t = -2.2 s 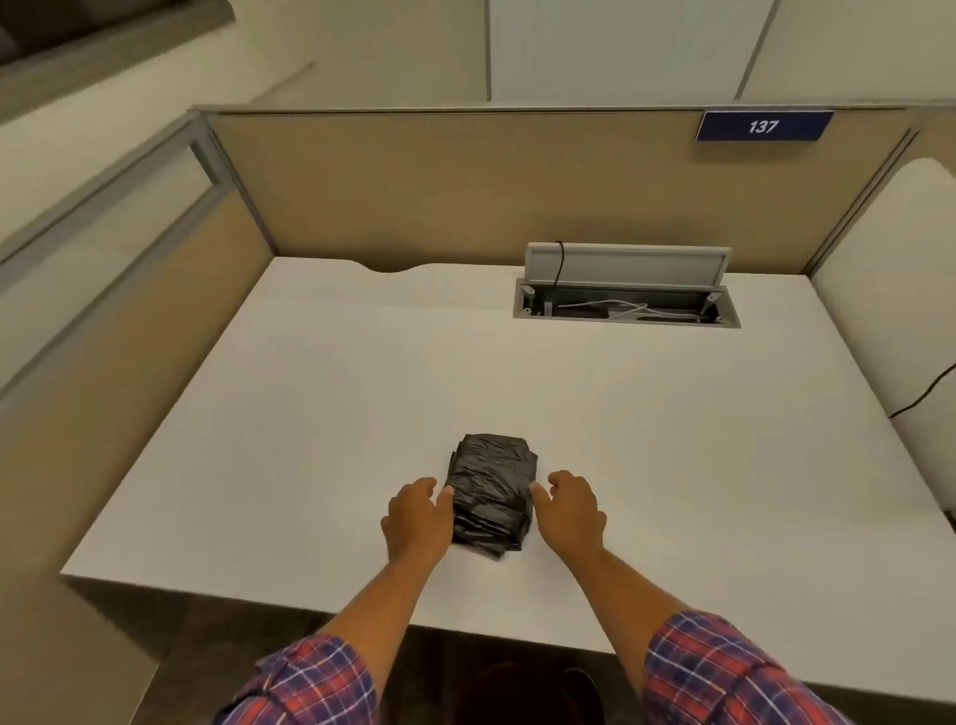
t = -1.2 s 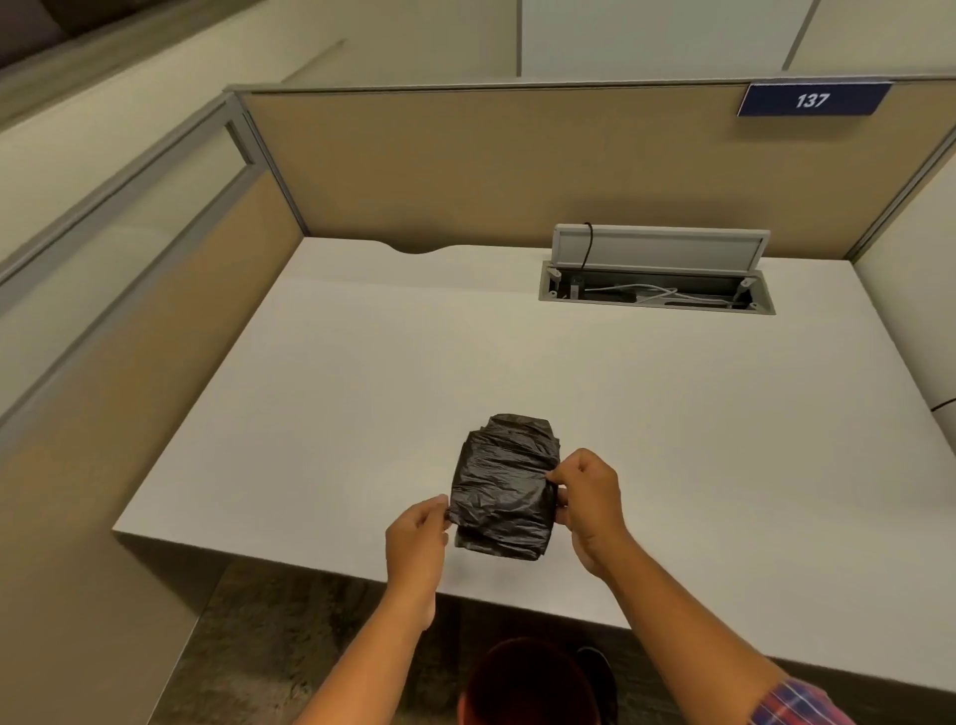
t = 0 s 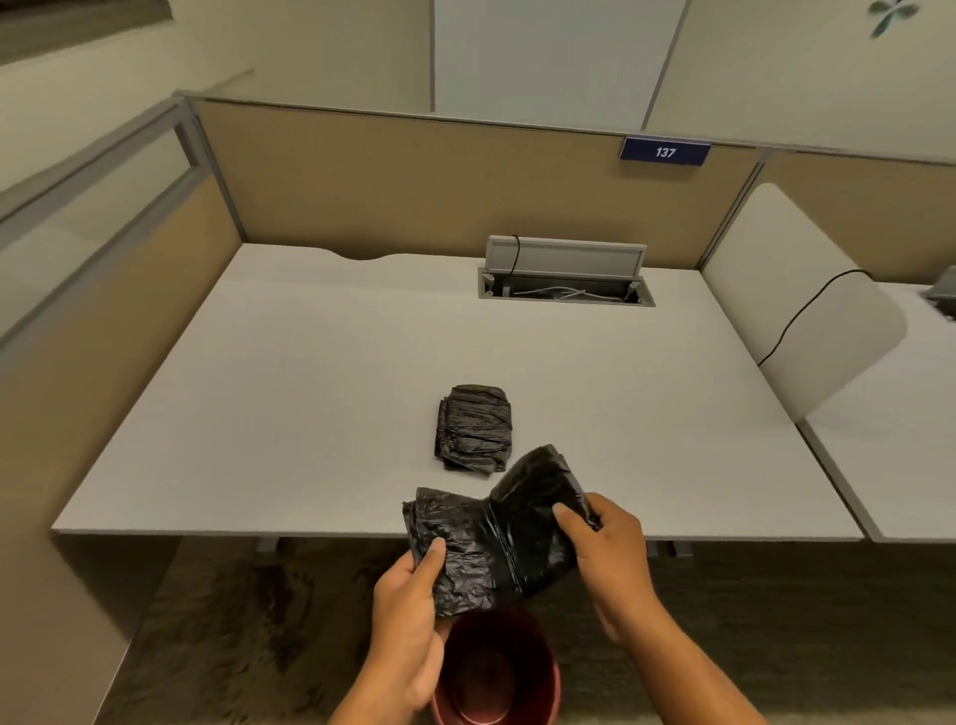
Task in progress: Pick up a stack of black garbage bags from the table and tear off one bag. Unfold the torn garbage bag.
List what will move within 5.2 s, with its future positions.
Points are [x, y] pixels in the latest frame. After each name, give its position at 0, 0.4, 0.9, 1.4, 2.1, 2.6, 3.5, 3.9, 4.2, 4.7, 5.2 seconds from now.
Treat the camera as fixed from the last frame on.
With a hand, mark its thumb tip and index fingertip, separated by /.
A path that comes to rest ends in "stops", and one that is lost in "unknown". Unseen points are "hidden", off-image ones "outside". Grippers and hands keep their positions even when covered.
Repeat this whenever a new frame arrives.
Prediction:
black garbage bag: [500, 541] [548, 563] [580, 584] [642, 617] [656, 652] [591, 625] [568, 674] [542, 667] [573, 689] [557, 713] [539, 698]
left hand: [442, 543]/[459, 536] [498, 558]/[513, 553] [566, 582]/[594, 567] [564, 612]/[586, 608] [651, 592]/[634, 574] [501, 575]/[509, 575] [548, 602]/[528, 580] [434, 618]/[462, 589] [477, 595]/[499, 563] [475, 608]/[487, 588] [356, 638]/[379, 602]
right hand: [560, 508]/[553, 516] [627, 546]/[658, 512] [587, 599]/[576, 560] [701, 556]/[686, 555] [666, 589]/[652, 604] [662, 599]/[643, 603] [579, 544]/[562, 544] [654, 550]/[643, 557] [621, 590]/[626, 517] [601, 585]/[577, 583] [666, 601]/[642, 580]

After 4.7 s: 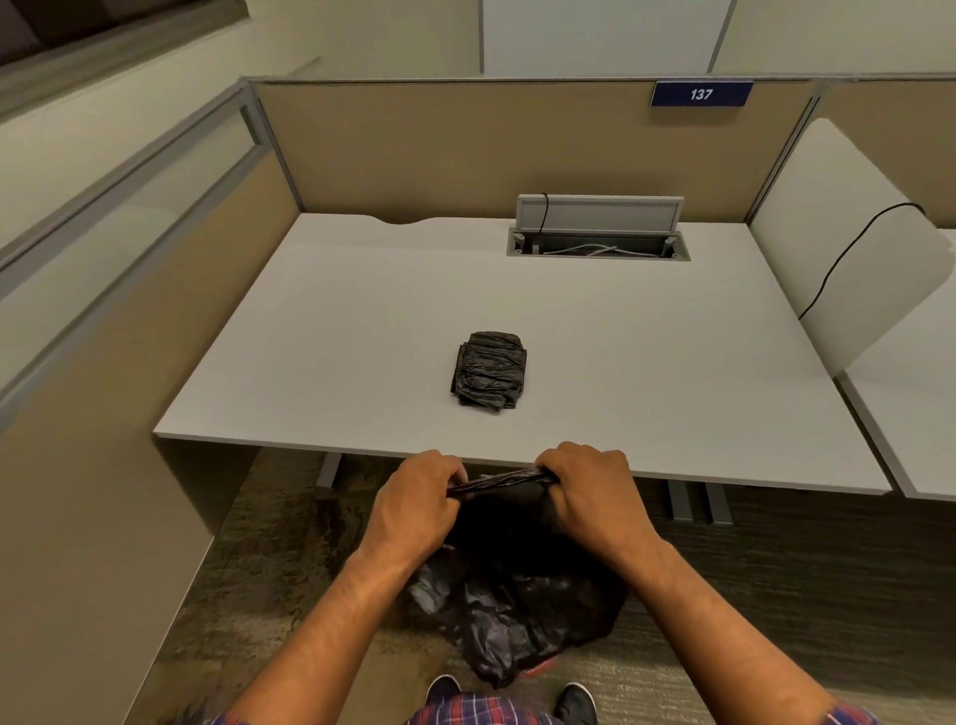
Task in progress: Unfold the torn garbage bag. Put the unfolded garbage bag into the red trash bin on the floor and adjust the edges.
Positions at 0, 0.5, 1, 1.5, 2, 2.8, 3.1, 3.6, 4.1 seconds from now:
black garbage bag: [512, 576] [504, 570] [505, 561] [499, 589] [521, 610] [527, 616] [514, 607] [508, 571] [511, 582]
left hand: [452, 490]/[463, 476] [359, 509]/[378, 485] [362, 506]/[377, 477] [380, 551]/[382, 535] [423, 580]/[442, 558] [449, 611]/[461, 597] [448, 583]/[459, 576] [457, 540]/[454, 549] [451, 574]/[450, 586]
right hand: [560, 478]/[543, 478] [631, 505]/[613, 489] [641, 509]/[626, 492] [638, 572]/[634, 566] [630, 584]/[629, 581] [597, 587]/[589, 585] [578, 572]/[573, 569] [558, 537]/[563, 550] [563, 571]/[562, 583]

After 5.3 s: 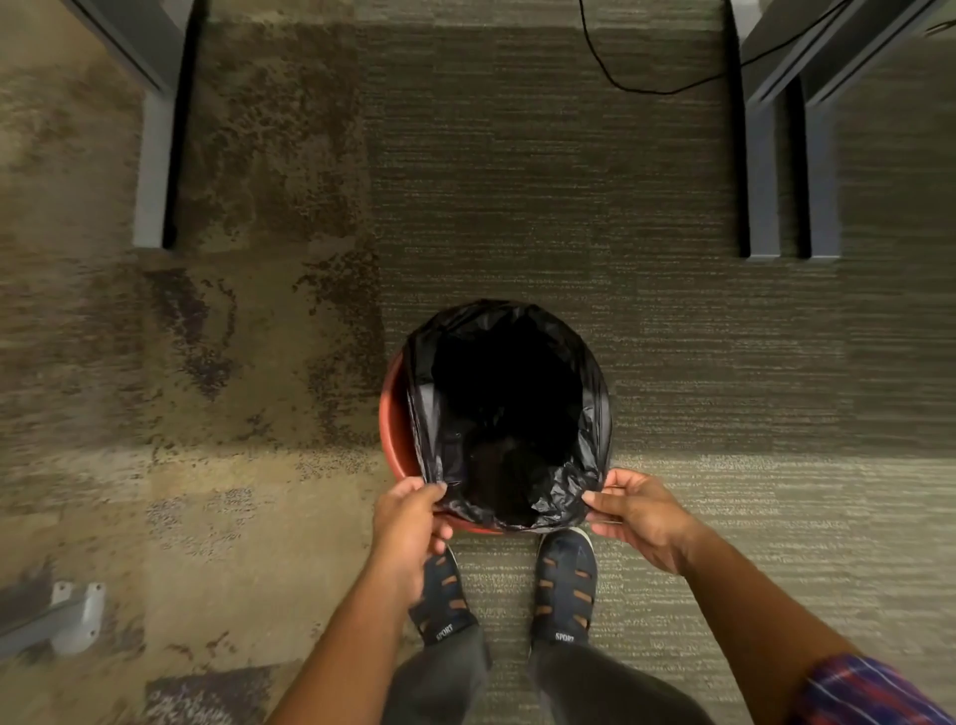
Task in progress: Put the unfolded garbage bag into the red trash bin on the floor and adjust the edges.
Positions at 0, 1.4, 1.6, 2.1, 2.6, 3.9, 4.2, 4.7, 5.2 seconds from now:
black garbage bag: [508, 417] [511, 417] [506, 411] [491, 438] [496, 437] [509, 434] [500, 435] [508, 437] [510, 432]
left hand: [437, 494]/[443, 492] [388, 501]/[393, 475] [382, 488]/[383, 463] [365, 448]/[366, 423] [374, 420]/[381, 403] [394, 429]/[405, 428] [370, 414]/[394, 436] [412, 497]/[389, 474] [414, 490]/[392, 466]
right hand: [584, 505]/[599, 495] [528, 579]/[549, 594] [481, 541]/[509, 546] [437, 352]/[440, 351] [434, 327]/[445, 330] [528, 309]/[544, 342] [507, 363]/[499, 353] [451, 442]/[469, 450] [469, 448]/[480, 424]

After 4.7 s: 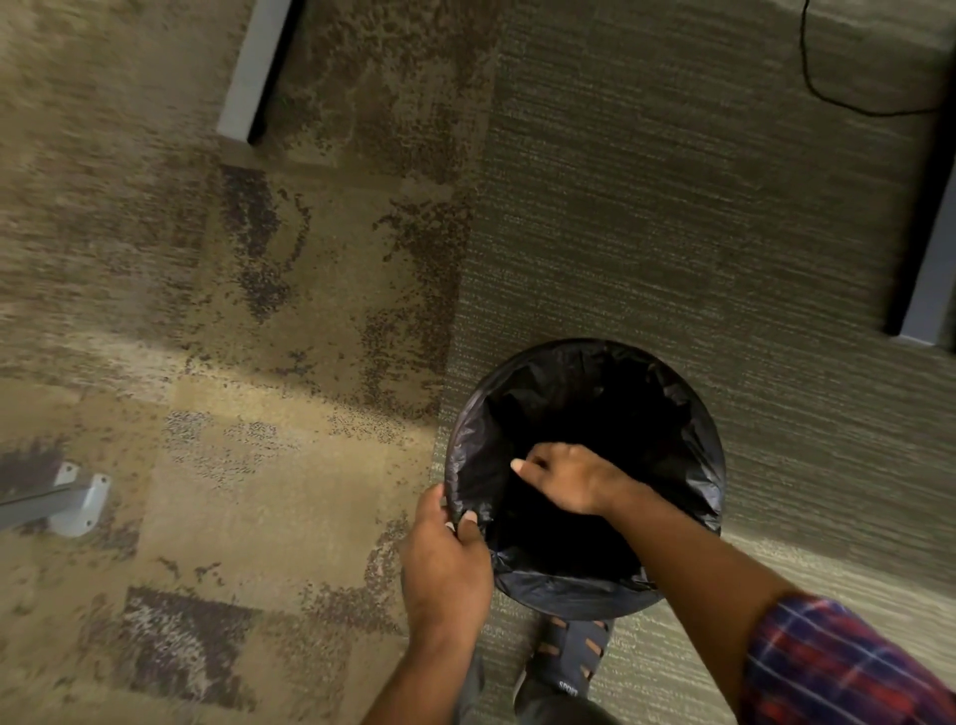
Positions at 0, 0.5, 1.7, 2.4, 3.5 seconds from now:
black garbage bag: [586, 475] [590, 471] [562, 473] [223, 379] [91, 333]
red trash bin: [586, 478] [586, 478] [568, 481] [188, 380] [39, 330]
left hand: [464, 515]/[443, 479] [468, 508]/[447, 470] [445, 547]/[448, 538] [117, 476]/[117, 465] [42, 409]/outside
right hand: [514, 457]/[527, 468] [535, 472]/[546, 443] [687, 470]/[687, 478] [326, 328]/[351, 330] [162, 296]/[221, 278]

